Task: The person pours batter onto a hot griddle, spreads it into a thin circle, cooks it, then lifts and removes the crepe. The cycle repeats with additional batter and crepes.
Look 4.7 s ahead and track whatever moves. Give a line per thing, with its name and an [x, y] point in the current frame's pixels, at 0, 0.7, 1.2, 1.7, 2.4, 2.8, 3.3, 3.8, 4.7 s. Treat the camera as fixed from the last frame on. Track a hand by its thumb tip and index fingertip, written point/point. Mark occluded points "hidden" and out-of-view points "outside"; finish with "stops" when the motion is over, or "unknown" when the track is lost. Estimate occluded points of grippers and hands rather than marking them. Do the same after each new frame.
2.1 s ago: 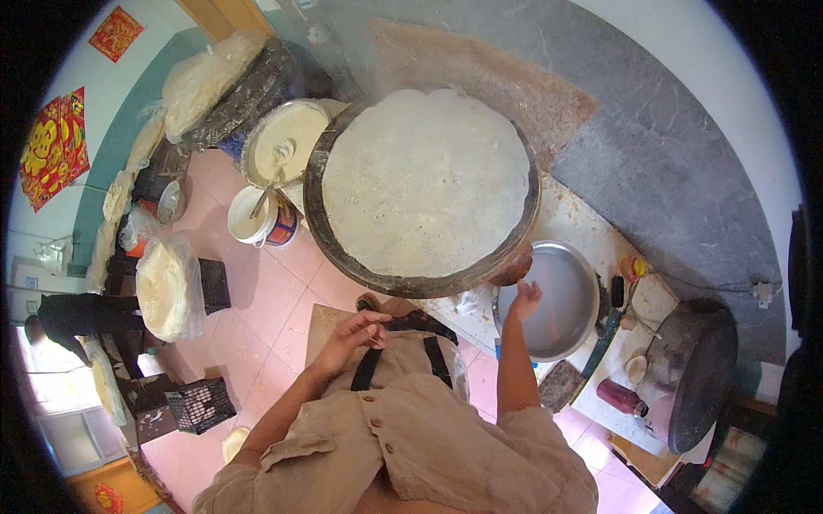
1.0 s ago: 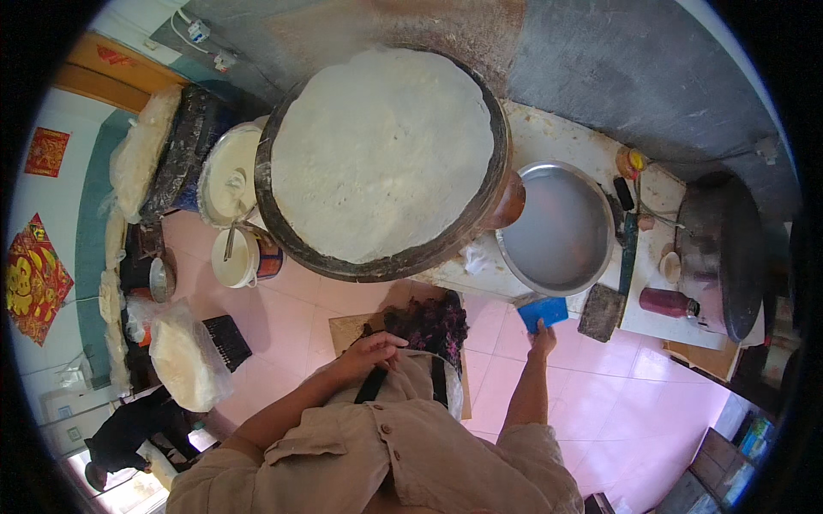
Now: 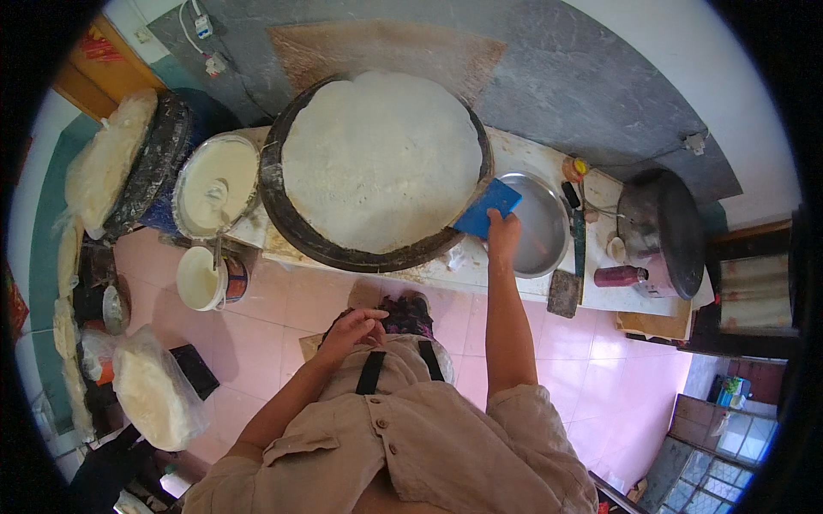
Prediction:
blue plastic scraper: [486, 208] [486, 123] [451, 74] [393, 65] [390, 61] [386, 66] [375, 66] [300, 94] [271, 220]
left hand: [371, 321]/[384, 316] [375, 298]/[387, 293] [388, 280]/[399, 274] [382, 281]/[395, 275] [374, 292]/[384, 283] [371, 291]/[381, 280] [370, 284]/[380, 276] [369, 285]/[378, 273] [371, 292]/[380, 277]
right hand: [490, 210]/[493, 219] [485, 133]/[500, 135] [452, 85]/[463, 79] [401, 66]/[404, 49] [393, 59]/[393, 49] [395, 59]/[396, 47] [379, 64]/[380, 53] [313, 92]/[305, 85] [304, 213]/[290, 217]

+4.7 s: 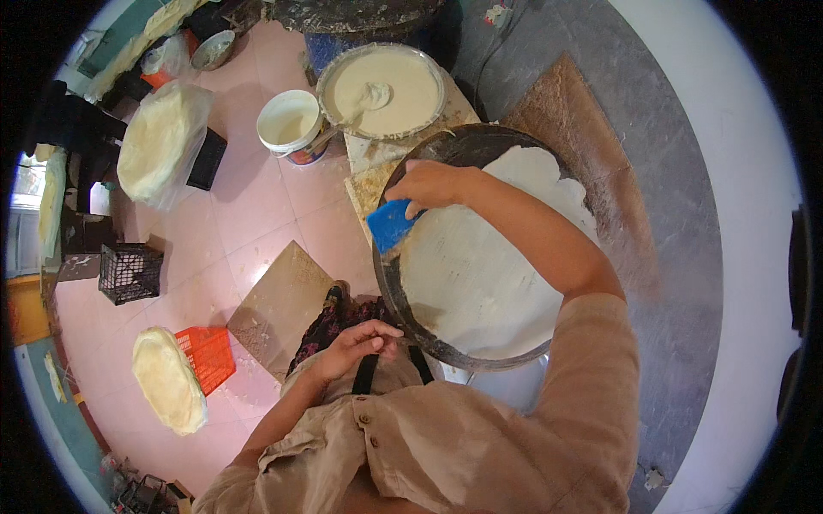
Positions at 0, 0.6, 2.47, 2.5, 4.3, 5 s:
blue plastic scraper: [392, 226] [383, 281] [433, 408] [432, 414] [458, 401] [458, 401]
left hand: [382, 340]/[399, 335] [342, 388]/[362, 397] [317, 411]/[329, 420] [322, 413]/[333, 421] [337, 254]/[344, 256] [282, 278]/[287, 274]
right hand: [413, 218]/[402, 205] [396, 308]/[405, 292] [426, 416]/[433, 413] [427, 425]/[432, 423] [419, 403]/[425, 400] [404, 376]/[403, 372]

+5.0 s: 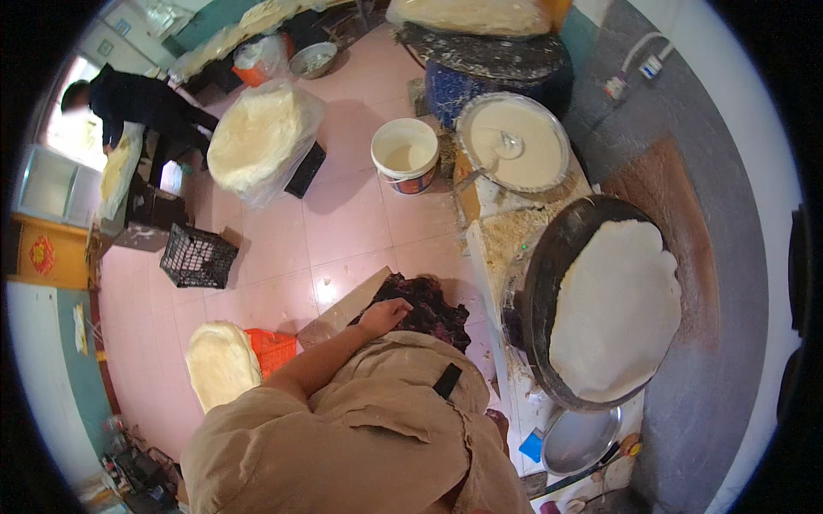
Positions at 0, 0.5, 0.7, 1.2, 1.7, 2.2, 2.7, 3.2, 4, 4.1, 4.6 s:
wooden batter spreader: [588, 449] [588, 449] [588, 449] [588, 449] [588, 449] [588, 449] [588, 449] [588, 449] [566, 428] [573, 425] [570, 439]
left hand: [405, 309]/[408, 305] [359, 256]/[364, 258] [333, 251]/[339, 250] [328, 222]/[333, 220] [332, 196]/[338, 198] [316, 195]/[322, 196] [351, 214]/[354, 219] [390, 279]/[391, 282] [406, 358]/[407, 357] [410, 359]/[411, 359] [426, 368]/[428, 366]
right hand: [487, 415]/[486, 411] [454, 339]/[454, 338] [408, 262]/[410, 260] [396, 218]/[397, 218] [404, 227]/[407, 227] [396, 301]/[399, 300] [373, 374]/[375, 376] [530, 447]/[537, 450] [548, 440]/[549, 441] [551, 441]/[552, 442] [557, 451]/[556, 452]

